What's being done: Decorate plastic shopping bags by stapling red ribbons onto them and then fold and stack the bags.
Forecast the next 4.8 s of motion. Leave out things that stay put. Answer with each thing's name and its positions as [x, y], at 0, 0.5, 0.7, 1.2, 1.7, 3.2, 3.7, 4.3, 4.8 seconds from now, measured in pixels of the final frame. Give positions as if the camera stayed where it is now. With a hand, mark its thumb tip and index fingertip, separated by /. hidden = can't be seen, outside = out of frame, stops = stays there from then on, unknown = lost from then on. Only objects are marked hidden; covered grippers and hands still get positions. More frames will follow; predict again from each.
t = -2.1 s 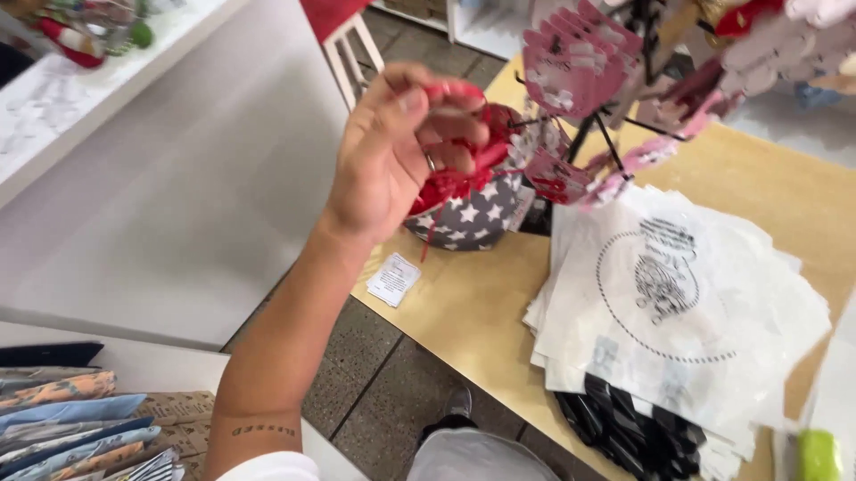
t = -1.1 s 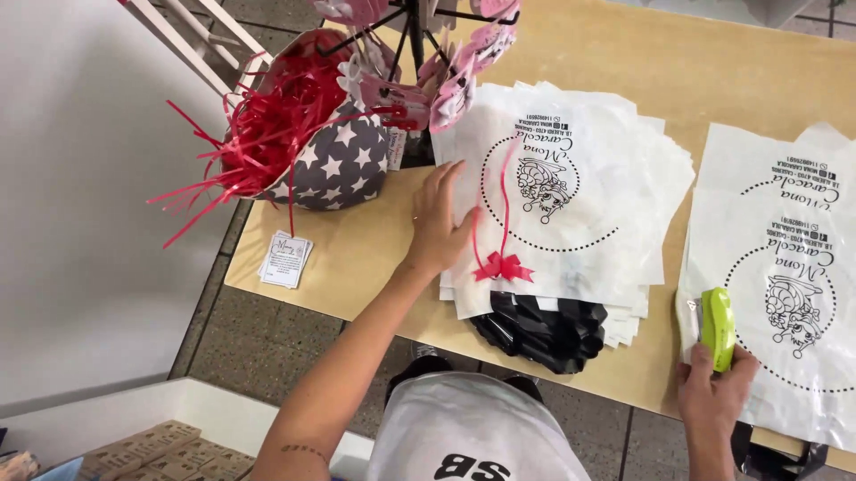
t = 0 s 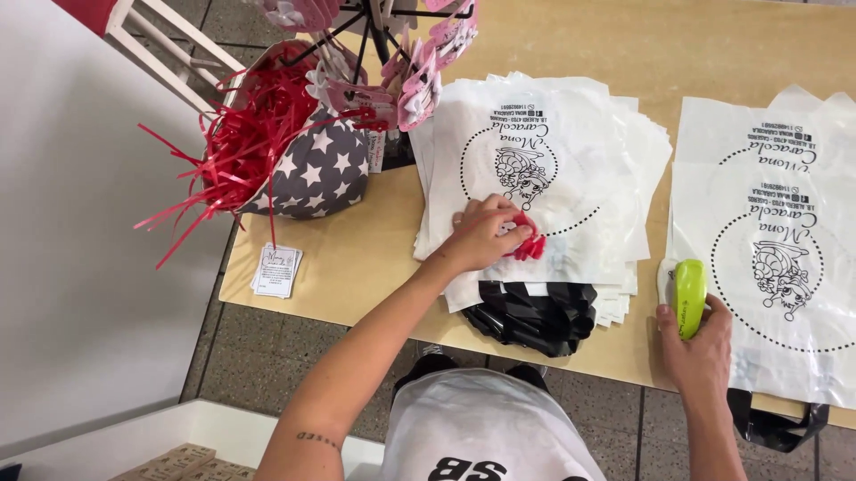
red ribbon bow: [527, 240] [526, 225] [526, 225] [526, 225] [526, 225] [577, 200] [652, 49] [556, 206] [561, 194]
lime green stapler: [687, 298] [685, 298] [685, 298] [685, 298] [681, 278] [588, 297] [556, 305] stops
white printed shopping bag: [526, 182] [526, 182] [526, 182] [535, 182] [557, 188] [569, 199] stops
left hand: [532, 227]/[524, 222] [473, 215]/[464, 188] [515, 273]/[517, 259] [524, 280]/[522, 271] [535, 271]/[534, 271] [553, 233]/[574, 223] [662, 124]/[660, 98] [540, 261]/[551, 245] [547, 252]/[555, 244]
right hand: [664, 306]/[707, 300] [566, 293]/[574, 281] [537, 286]/[537, 264] [554, 272]/[558, 273] [647, 265]/[685, 251] [576, 311]/[596, 285] [546, 320]/[567, 292] stops

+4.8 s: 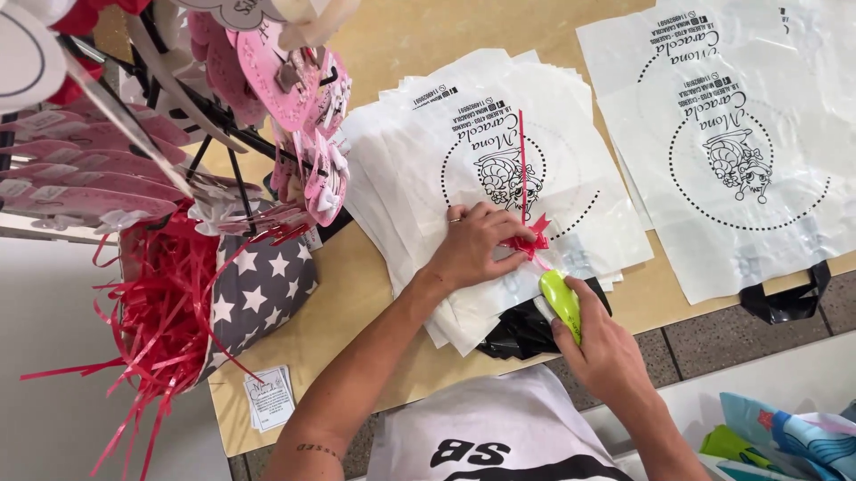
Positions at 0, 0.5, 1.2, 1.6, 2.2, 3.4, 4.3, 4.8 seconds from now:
red ribbon bow: [532, 240] [539, 256] [537, 254] [536, 250] [538, 253] [536, 261] [534, 231] [543, 199]
lime green stapler: [562, 303] [554, 288] [547, 291] [550, 292] [551, 289] [549, 288] [554, 292] [567, 285]
left hand: [526, 255]/[531, 244] [535, 259]/[542, 256] [534, 254]/[536, 249] [535, 254]/[538, 250] [531, 269]/[533, 254] [531, 258]/[539, 252] [531, 222]/[544, 217] [531, 192]/[551, 183]
right hand: [558, 322]/[569, 282] [553, 311]/[564, 272] [537, 310]/[548, 263] [537, 314]/[558, 266] [540, 307]/[556, 263] [541, 306]/[558, 262] [566, 261]/[561, 258] [524, 238]/[525, 237]

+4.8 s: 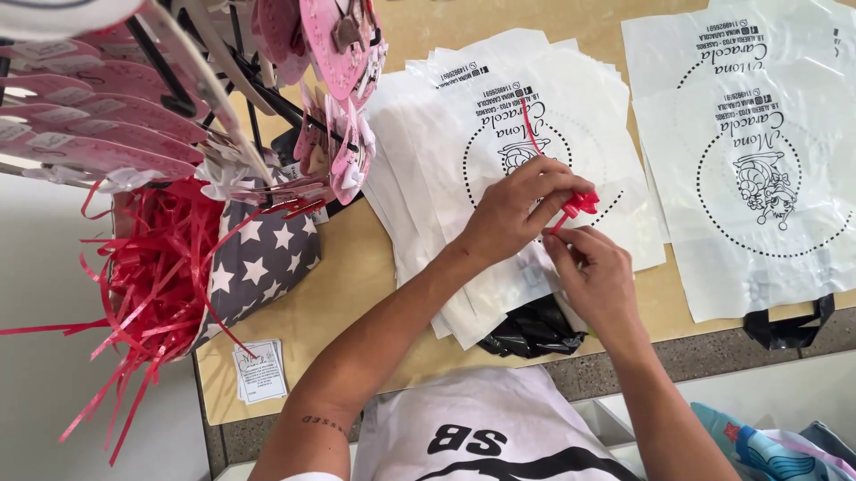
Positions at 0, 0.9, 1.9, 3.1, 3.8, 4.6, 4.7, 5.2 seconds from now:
red ribbon bow: [580, 203] [586, 227] [560, 227] [467, 278] [530, 249] [519, 251] [517, 252] [506, 247]
lime green stapler: [586, 293] [618, 282] [605, 280] [539, 290] stops
white printed shopping bag: [538, 160] [538, 160] [560, 170] [498, 168] stops
left hand: [566, 194]/[588, 187] [575, 215]/[584, 208] [542, 220]/[549, 220] [465, 256]/[464, 264] [523, 260]/[530, 252] [502, 271]/[509, 209] [501, 272]/[506, 209] [500, 267]/[506, 202]
right hand: [547, 239]/[548, 238] [548, 242]/[541, 259] [589, 289]/[617, 274] [523, 300]/[547, 273] [526, 299]/[553, 275] [520, 301]/[547, 275] [519, 303]/[546, 275] [506, 231]/[503, 226]

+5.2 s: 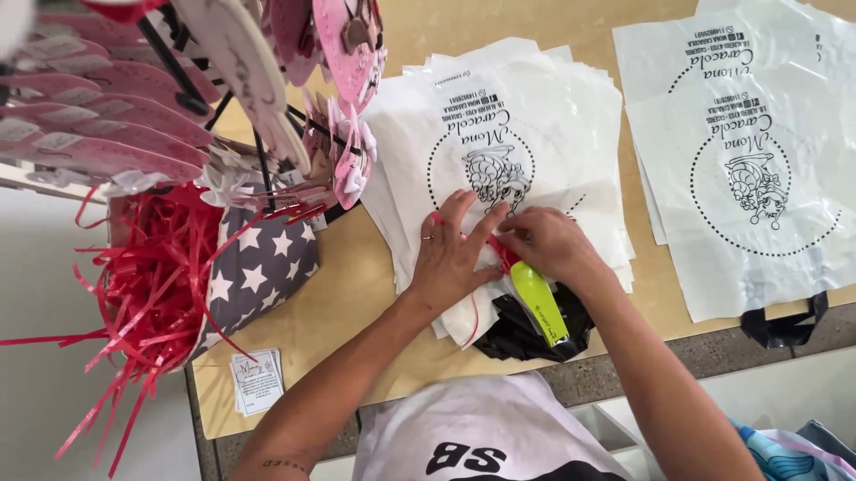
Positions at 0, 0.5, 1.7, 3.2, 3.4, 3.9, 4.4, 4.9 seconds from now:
red ribbon bow: [506, 253] [508, 250] [518, 250] [525, 249] [523, 248] [519, 246] [514, 245] [509, 249]
lime green stapler: [539, 305] [539, 305] [539, 305] [539, 305] [539, 305] [534, 294] [529, 283] [531, 281]
left hand: [500, 273]/[505, 207] [497, 269]/[489, 228] [500, 254]/[500, 256] [496, 265]/[512, 260] [503, 260]/[517, 254] [511, 256]/[518, 249] [514, 254]/[515, 245] [507, 260]/[512, 247]
right hand: [505, 237]/[502, 232] [520, 235]/[527, 232] [547, 237]/[544, 226] [573, 249]/[573, 233] [569, 257]/[573, 242] [620, 255]/[627, 285] [516, 297]/[529, 261] [521, 290]/[536, 262]

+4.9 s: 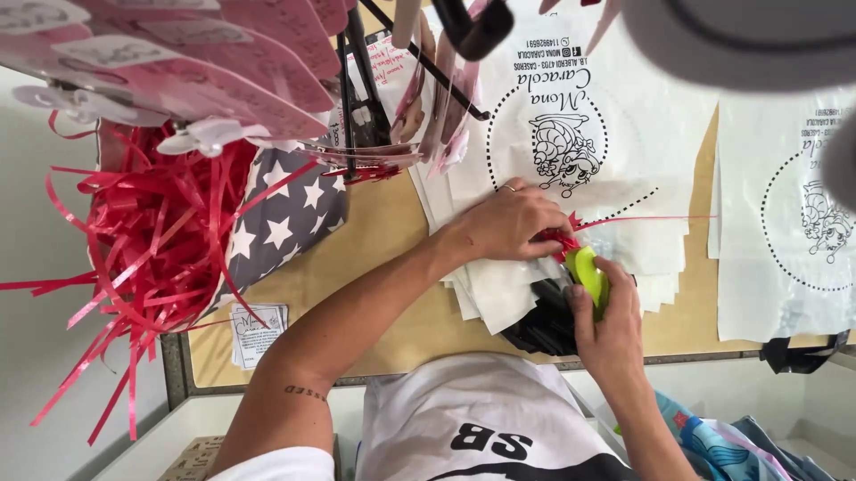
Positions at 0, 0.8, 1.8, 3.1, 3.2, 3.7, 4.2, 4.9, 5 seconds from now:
red ribbon bow: [564, 238] [565, 239] [565, 248] [568, 248] [568, 248] [566, 247] [559, 256] stops
lime green stapler: [586, 278] [584, 276] [577, 278] [570, 275] [568, 275] [563, 273] [587, 309] [758, 255] [760, 254]
white printed shopping bag: [568, 151] [568, 151] [568, 151] [568, 151] [568, 151] [568, 151] [568, 151] [653, 203] [686, 219]
left hand: [562, 249]/[568, 235] [570, 241]/[561, 234] [570, 247]/[564, 239] [560, 254]/[557, 245] [560, 253]/[557, 246] [554, 234]/[570, 227] [529, 260]/[561, 237] [567, 353]/[562, 325] [593, 342]/[580, 328]
right hand: [577, 288]/[599, 260] [575, 281]/[591, 255] [565, 285]/[578, 261] [560, 288]/[573, 266] [558, 285]/[573, 266] [550, 284]/[566, 269] [571, 320]/[595, 293] [748, 269]/[775, 240] [745, 273]/[775, 237]

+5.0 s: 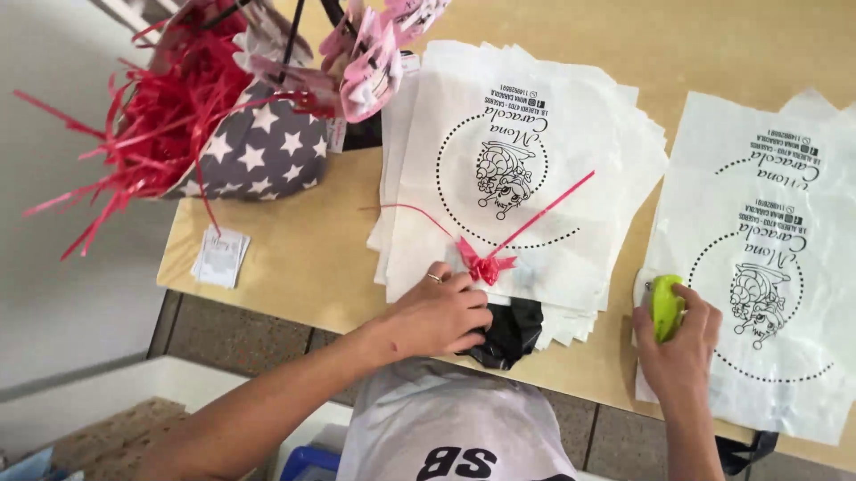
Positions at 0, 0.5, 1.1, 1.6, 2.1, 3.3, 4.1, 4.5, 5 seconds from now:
red ribbon bow: [484, 267] [484, 267] [467, 273] [582, 310] [756, 366] [755, 357] [734, 354] [740, 348] [680, 330]
lime green stapler: [665, 307] [654, 316] [654, 323] stops
white printed shopping bag: [507, 178] [531, 216] [516, 207] [547, 228] outside [833, 288] [803, 279] [790, 265] [773, 263]
small stack of white shopping bags: [756, 267] [756, 267] [756, 267] [756, 267] [756, 267] [828, 290] [739, 249] [724, 238] [727, 245]
left hand: [485, 338]/[478, 323] [493, 349]/[475, 332] [470, 344]/[472, 325] [534, 289]/[528, 283] outside [765, 233]/[734, 200] [727, 225]/[735, 178] [719, 329]/[733, 281] [679, 431]/[690, 399]
right hand: [639, 314]/[676, 290] [631, 327]/[666, 299] [606, 394]/[634, 374] [675, 429]/[677, 418] [765, 346]/[692, 306] outside outside outside outside

